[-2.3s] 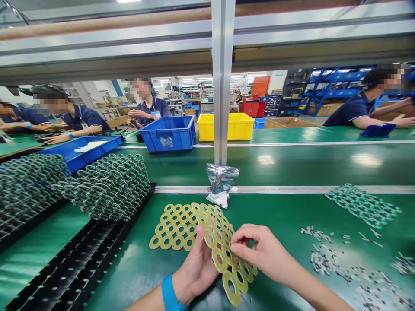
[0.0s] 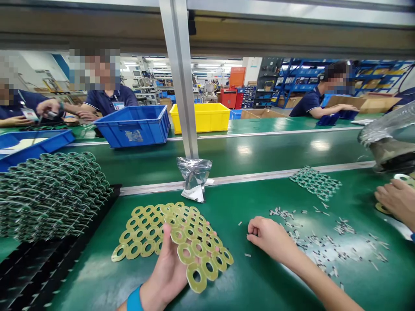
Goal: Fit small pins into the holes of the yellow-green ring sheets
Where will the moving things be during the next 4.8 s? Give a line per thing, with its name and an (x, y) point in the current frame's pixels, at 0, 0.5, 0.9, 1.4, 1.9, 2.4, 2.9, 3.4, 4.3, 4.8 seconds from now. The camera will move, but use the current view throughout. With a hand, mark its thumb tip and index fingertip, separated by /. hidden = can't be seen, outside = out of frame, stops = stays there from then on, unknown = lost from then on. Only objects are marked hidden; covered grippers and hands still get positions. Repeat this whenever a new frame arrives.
yellow-green ring sheet: (196, 242) (198, 243) (198, 243) (200, 251) (200, 253) (201, 251) (201, 250) (202, 250) (208, 261) (213, 264)
left hand: (167, 224)/(201, 222) (168, 225)/(203, 222) (168, 226)/(203, 222) (176, 231)/(209, 231) (177, 230)/(210, 232) (176, 230)/(210, 228) (177, 231)/(207, 228) (178, 233)/(205, 230) (180, 234)/(214, 233) (187, 243)/(222, 245)
right hand: (252, 235)/(252, 238) (251, 235)/(249, 236) (246, 231)/(247, 236) (217, 268)/(218, 257) (218, 267)/(219, 254) (218, 266)/(219, 253) (221, 267)/(216, 259) (222, 265)/(223, 278) (244, 220)/(242, 225) (237, 219)/(238, 224)

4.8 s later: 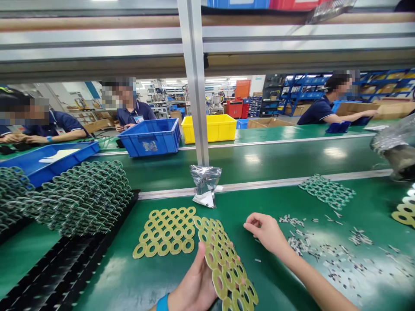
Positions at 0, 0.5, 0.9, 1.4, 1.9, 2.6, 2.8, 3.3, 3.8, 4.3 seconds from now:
yellow-green ring sheet: (225, 262) (219, 250) (217, 247) (217, 247) (218, 249) (218, 251) (217, 251) (220, 251) (224, 256) (224, 256)
left hand: (202, 241)/(233, 245) (202, 245)/(230, 244) (202, 243)/(232, 243) (202, 244)/(232, 242) (203, 247)/(229, 242) (205, 244)/(226, 233) (205, 245)/(227, 235) (204, 244)/(231, 244) stops
right hand: (246, 223)/(248, 228) (203, 213)/(207, 208) (203, 215)/(204, 210) (202, 216)/(204, 210) (202, 215)/(203, 210) (204, 217)/(203, 226) (204, 218)/(203, 227) (230, 216)/(226, 220) (262, 238)/(257, 242) (253, 237)/(246, 239)

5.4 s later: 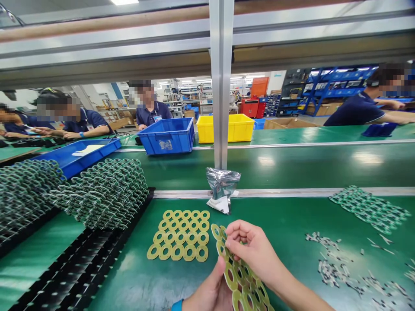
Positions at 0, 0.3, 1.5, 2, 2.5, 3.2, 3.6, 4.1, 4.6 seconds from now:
yellow-green ring sheet: (239, 271) (238, 272) (241, 275) (240, 273) (240, 273) (245, 279) (245, 278) (244, 276) (240, 273)
left hand: (223, 256)/(252, 254) (223, 257)/(253, 254) (223, 255)/(251, 249) (224, 256)/(254, 255) (223, 255)/(253, 254) (221, 255)/(254, 264) (221, 254)/(253, 260) (219, 253)/(254, 263) (214, 247)/(251, 254)
right hand: (226, 242)/(226, 238) (225, 242)/(226, 236) (227, 245)/(222, 239) (229, 245)/(228, 255) (227, 246)/(227, 257) (289, 283)/(284, 283) (286, 257)/(282, 261) (284, 273)/(281, 272) (253, 247)/(257, 245)

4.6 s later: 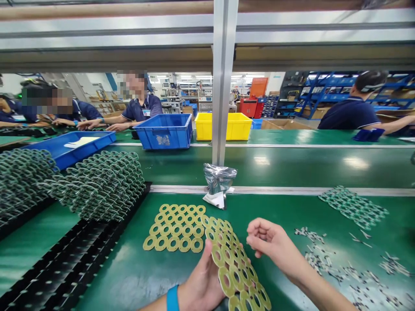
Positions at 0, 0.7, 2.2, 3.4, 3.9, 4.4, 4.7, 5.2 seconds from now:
yellow-green ring sheet: (232, 262) (231, 265) (229, 265) hidden hidden hidden (231, 256) (211, 236)
left hand: (209, 238)/(243, 246) (209, 238)/(240, 240) (210, 240)/(235, 239) unknown
right hand: (245, 238)/(249, 237) (216, 245)/(219, 238) (219, 249)/(215, 231) unknown

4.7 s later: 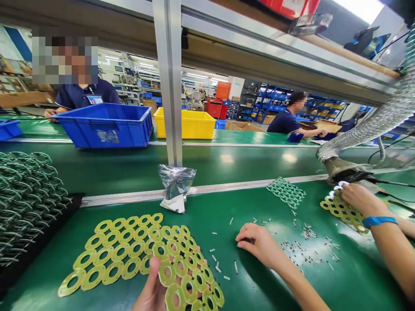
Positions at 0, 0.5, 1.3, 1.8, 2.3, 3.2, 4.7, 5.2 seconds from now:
yellow-green ring sheet: (185, 270) (160, 255) (148, 253) (150, 253) (153, 251) (164, 256) (162, 259) (161, 260)
left hand: (161, 255)/(187, 248) (118, 239)/(172, 230) (96, 237)/(161, 221) (104, 234)/(158, 219) (105, 234)/(163, 219) (128, 235)/(177, 230) (134, 237)/(174, 239) (133, 237)/(174, 238)
right hand: (241, 241)/(236, 245) (239, 233)/(238, 239) (216, 250)/(211, 257) (216, 249)/(210, 257) (212, 238)/(211, 245) (197, 230)/(200, 231) (148, 264)/(152, 251) (149, 263)/(151, 246)

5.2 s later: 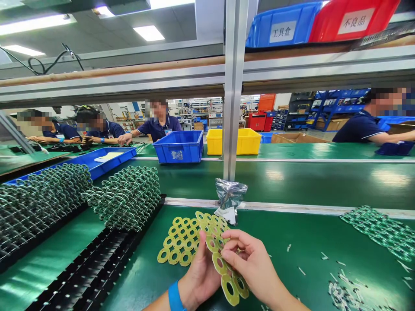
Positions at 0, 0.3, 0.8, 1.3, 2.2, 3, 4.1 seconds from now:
yellow-green ring sheet: (225, 255) (224, 254) (224, 253) (221, 250) (222, 249) stops
left hand: (204, 230)/(235, 240) (203, 231)/(236, 241) (203, 230)/(237, 238) (204, 230)/(230, 232) (207, 231)/(226, 234) (205, 227)/(225, 231) (202, 227)/(227, 229)
right hand: (221, 251)/(220, 240) (221, 251)/(220, 240) (222, 251)/(222, 235) (223, 253)/(217, 243) (228, 249)/(226, 258) (280, 258)/(275, 259) (234, 256)/(232, 265)

